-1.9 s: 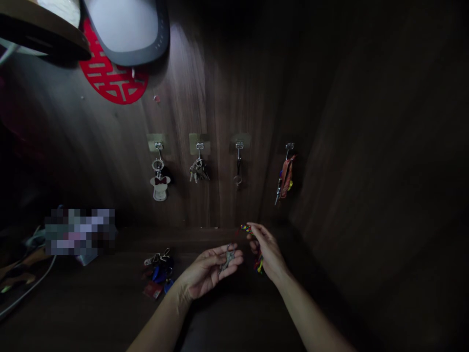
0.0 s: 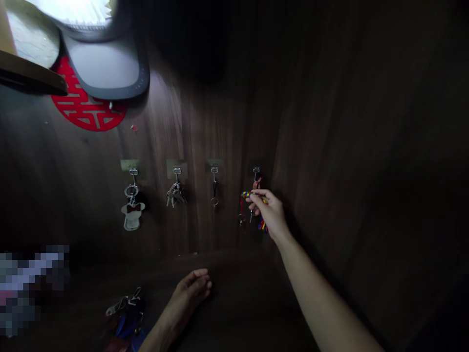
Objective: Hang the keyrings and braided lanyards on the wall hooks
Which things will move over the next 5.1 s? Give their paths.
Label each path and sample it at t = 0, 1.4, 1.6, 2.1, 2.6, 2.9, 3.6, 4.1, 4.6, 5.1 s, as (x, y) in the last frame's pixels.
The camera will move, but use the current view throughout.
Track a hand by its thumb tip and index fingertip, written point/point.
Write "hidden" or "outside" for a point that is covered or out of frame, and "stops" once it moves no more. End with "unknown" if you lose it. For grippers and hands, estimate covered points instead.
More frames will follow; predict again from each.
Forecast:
braided multicolor lanyard with keys: (248, 203) (256, 207) stops
round keyring with red card tag: (117, 343) (117, 343) (117, 343) (117, 343) (117, 343) hidden hidden hidden (191, 300) (190, 300)
bunch of blue-headed keys: (130, 329) (130, 329) (130, 329) (130, 329) (130, 329) (137, 342) (190, 296) (195, 287) (168, 283) (161, 285)
left hand: (208, 277)/(206, 272) (208, 279)/(207, 273) (208, 279)/(207, 273) (206, 282)/(206, 277) (182, 273)/(188, 270) (139, 304)/(148, 288) (190, 290)/(191, 285) (186, 275)/(184, 283) (161, 262)/(161, 272) (154, 260)/(154, 277)
right hand: (252, 195)/(252, 193) (258, 210)/(258, 208) (254, 223)/(256, 220) (236, 248)/(237, 246) (212, 278)/(206, 282) (211, 277)/(206, 283) (212, 279)/(205, 281) (205, 286)/(200, 287) (205, 289)/(198, 287) (201, 291)/(198, 295)

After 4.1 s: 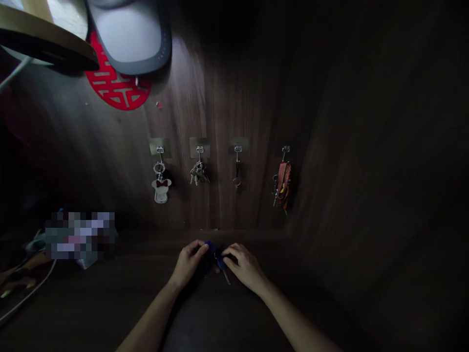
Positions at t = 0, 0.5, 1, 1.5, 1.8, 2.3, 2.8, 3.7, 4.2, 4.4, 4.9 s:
round keyring with red card tag: hidden (213, 267) (213, 267) (220, 274) (220, 273) (220, 273) (226, 268) (219, 271) (213, 277) (214, 282) (216, 277)
bunch of blue-headed keys: (217, 257) (193, 250) (187, 250) (200, 251) (189, 252) (180, 257) (178, 256) (171, 254) stops
left hand: (209, 246)/(208, 253) (187, 232)/(187, 240) (181, 230)/(181, 244) (192, 234)/(193, 239) (185, 231)/(186, 240) (181, 234)/(181, 240) (189, 246)/(188, 241) (218, 252)/(219, 260) (216, 255)/(217, 265) (213, 251)/(222, 261) (212, 250)/(223, 259)
right hand: (226, 258)/(221, 258) (226, 260)/(219, 258) (223, 262)/(220, 264) (228, 249)/(225, 253) (230, 254)/(224, 255) (231, 257)/(228, 260) (234, 241)/(234, 244) (224, 243)/(222, 247) (223, 250)/(214, 248) (224, 248)/(218, 248) (230, 239)/(228, 243)

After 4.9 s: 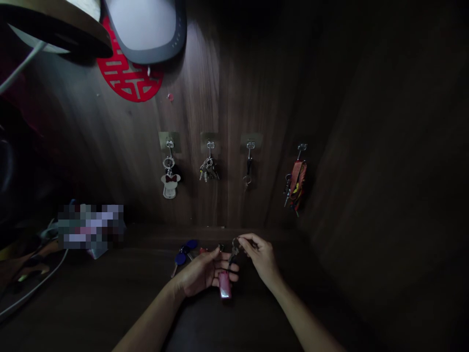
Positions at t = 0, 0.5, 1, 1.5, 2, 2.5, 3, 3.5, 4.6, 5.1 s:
round keyring with red card tag: (226, 277) (238, 234) (248, 186) stops
left hand: (221, 248)/(232, 259) (221, 248)/(228, 248) (217, 243)/(220, 241) (215, 241)/(219, 240) (212, 239)/(215, 236) (201, 233)/(201, 233) (199, 238)/(204, 238) (210, 252)/(214, 248) (220, 262)/(221, 254) (216, 247)/(218, 251)
right hand: (240, 239)/(237, 242) (250, 208)/(247, 211) (259, 158)/(256, 161) (253, 160)/(250, 162) (256, 178)/(255, 171) (248, 219)/(244, 217) (234, 254)/(227, 253) (237, 256)/(229, 255) (234, 255)/(226, 252) (232, 254)/(224, 252)

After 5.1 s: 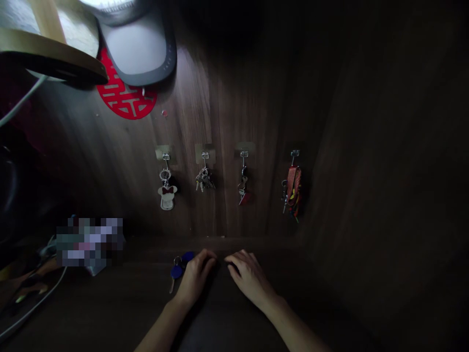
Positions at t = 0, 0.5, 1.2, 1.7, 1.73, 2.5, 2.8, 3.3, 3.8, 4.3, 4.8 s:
clasp keyring with red tag: hidden (217, 267) (222, 261) (224, 267) (225, 268) (231, 269) (237, 256) (255, 199) (253, 187) (246, 192) (242, 193)
left hand: (214, 259)/(216, 262) (211, 254)/(212, 255) (220, 265)/(223, 265) (223, 260)/(230, 273) (222, 259)/(231, 272) (211, 253)/(231, 259) (218, 261)/(227, 259) stops
right hand: (231, 265)/(223, 263) (228, 269)/(224, 273) (226, 250)/(227, 264) (223, 256)/(224, 261) (224, 255)/(224, 260) (251, 236)/(251, 236) (255, 226)/(256, 227) (254, 178)/(255, 180) (249, 165)/(251, 167) (241, 174)/(247, 178) (243, 209)/(246, 208)

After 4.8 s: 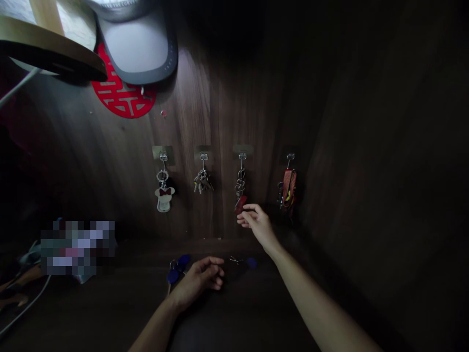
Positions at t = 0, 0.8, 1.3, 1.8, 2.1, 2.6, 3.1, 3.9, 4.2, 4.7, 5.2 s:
clasp keyring with round blue fob: (246, 262) (239, 262) (237, 265) (227, 263) (223, 268) (218, 269) (216, 262) (224, 264) (225, 262) (229, 260) (240, 249)
left hand: (220, 266)/(223, 263) (218, 264)/(220, 269) (216, 263)/(218, 269) (219, 265)/(228, 262) (221, 266)/(228, 268) (218, 259)/(226, 268) (217, 258)/(220, 269) (229, 279)/(228, 264) (221, 265)/(230, 272) (220, 268)/(231, 275) (213, 256)/(220, 266)
right hand: (242, 211)/(244, 210) (245, 258)/(241, 259) (238, 264)/(235, 266) (228, 252)/(227, 253) (226, 252)/(227, 253) (223, 257)/(220, 249) (224, 255)/(220, 254) (231, 249)/(231, 250) (231, 247)/(232, 250) (236, 243)/(236, 243) (241, 240)/(243, 239)

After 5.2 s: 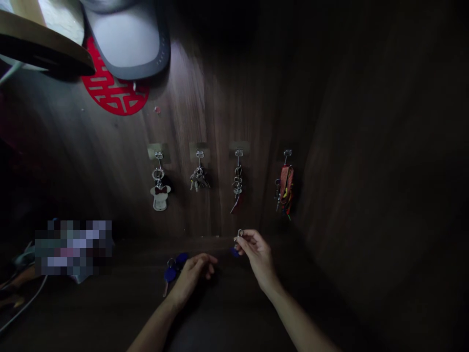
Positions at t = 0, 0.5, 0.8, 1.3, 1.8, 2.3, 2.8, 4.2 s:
clasp keyring with round blue fob: (237, 246) (245, 222) (245, 192) (241, 185) (235, 188) stops
bunch of blue-headed keys: (174, 269) (174, 269) (174, 269) (174, 269) (174, 269) (174, 269) (174, 269) (180, 261)
left hand: (210, 254)/(218, 264) (211, 258)/(215, 265) (210, 257)/(215, 265) (209, 256)/(214, 264) (209, 257)/(214, 264) (210, 258)/(214, 265) (210, 258)/(214, 265) (175, 249)/(177, 251)
right hand: (239, 237)/(240, 236) (246, 211)/(245, 210) (244, 179)/(244, 177) (238, 169)/(242, 169) (240, 179)/(243, 178) (243, 185)/(243, 182) (244, 188)/(242, 182) (232, 245)/(228, 243)

